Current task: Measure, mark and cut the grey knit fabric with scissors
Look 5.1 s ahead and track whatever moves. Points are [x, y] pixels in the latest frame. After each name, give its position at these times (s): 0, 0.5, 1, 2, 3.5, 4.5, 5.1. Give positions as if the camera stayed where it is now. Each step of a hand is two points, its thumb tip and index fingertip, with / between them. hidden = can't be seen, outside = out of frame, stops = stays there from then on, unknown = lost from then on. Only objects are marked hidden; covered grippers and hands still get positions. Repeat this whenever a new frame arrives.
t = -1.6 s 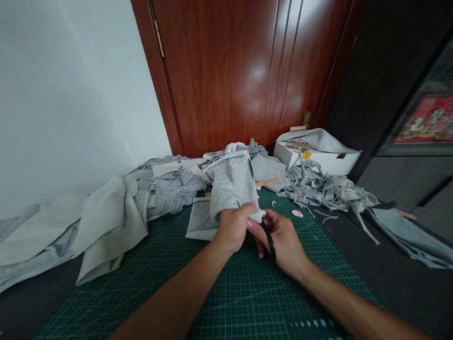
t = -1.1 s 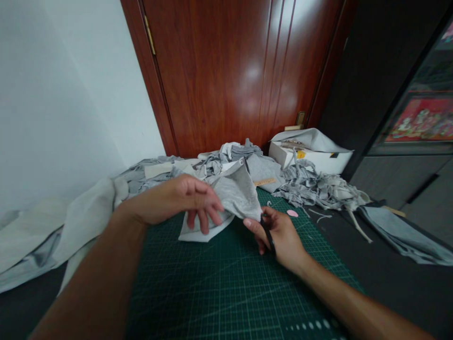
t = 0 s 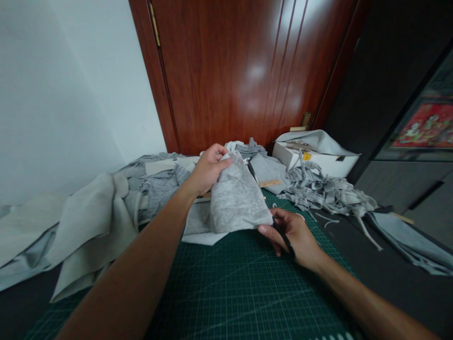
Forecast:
grey knit fabric piece: [234, 200] [230, 199] [233, 205] [232, 209] [229, 211] stops
black tailor scissors: [274, 222] [269, 220] [262, 206] [260, 204] stops
left hand: [236, 162]/[229, 156] [230, 145]/[228, 155] [239, 150]/[234, 163] [248, 160]/[240, 167] [241, 158]/[233, 171] [241, 158]/[232, 171] [246, 161]/[235, 174]
right hand: [256, 227]/[261, 226] [255, 242]/[260, 231] [256, 242]/[258, 227] [254, 239]/[257, 226] [255, 243]/[256, 231] [253, 240]/[258, 231] [251, 237]/[257, 231]

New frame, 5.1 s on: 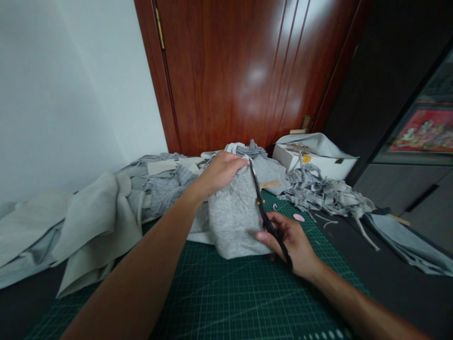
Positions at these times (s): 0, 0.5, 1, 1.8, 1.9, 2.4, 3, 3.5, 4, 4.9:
grey knit fabric piece: [234, 212] [234, 214] [235, 218] [236, 225] [238, 226] [235, 203] [240, 195] [249, 195] [252, 197] [258, 218]
black tailor scissors: [261, 204] [261, 204] [262, 204] [271, 198] [277, 195] [268, 200] [271, 200] [303, 187] [310, 185] [321, 182]
left hand: [249, 162]/[238, 174] [249, 172]/[246, 175] unknown
right hand: [253, 235]/[259, 230] [254, 237]/[261, 231] [255, 236]/[261, 228] [257, 227]/[265, 218] [261, 223]/[269, 213] [258, 226]/[266, 217] [264, 214]/[266, 217] [287, 200]/[296, 201] [292, 196]/[300, 194] [302, 192]/[311, 194]

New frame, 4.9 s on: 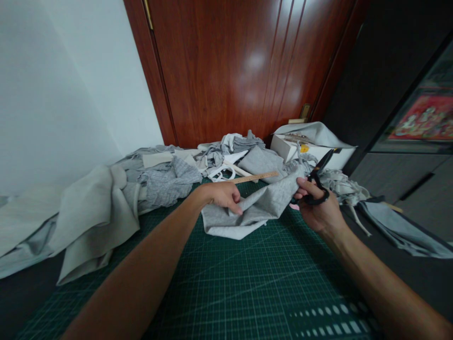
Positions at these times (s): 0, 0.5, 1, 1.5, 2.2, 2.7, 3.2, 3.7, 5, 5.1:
grey knit fabric piece: [253, 208] [251, 194] [251, 201] [258, 202] [258, 190] [256, 175] [229, 162] [193, 146] [216, 154] [217, 154]
black tailor scissors: [316, 171] [322, 175] [321, 184] [336, 182] [335, 181] [325, 174] [269, 184] [246, 202] [251, 196] [252, 196]
left hand: [243, 215]/[233, 207] [242, 169]/[242, 176] [255, 183]/[247, 185] [307, 218]/[296, 205] [275, 189]/[267, 175] [256, 193]/[252, 160] unknown
right hand: [296, 181]/[306, 183] [303, 178]/[316, 182] [303, 178]/[315, 182] [321, 167]/[333, 169] [313, 172]/[325, 177] [307, 172]/[311, 181] [290, 216]/[264, 209] [259, 242]/[250, 233] [246, 230]/[248, 222] [246, 230]/[249, 221]

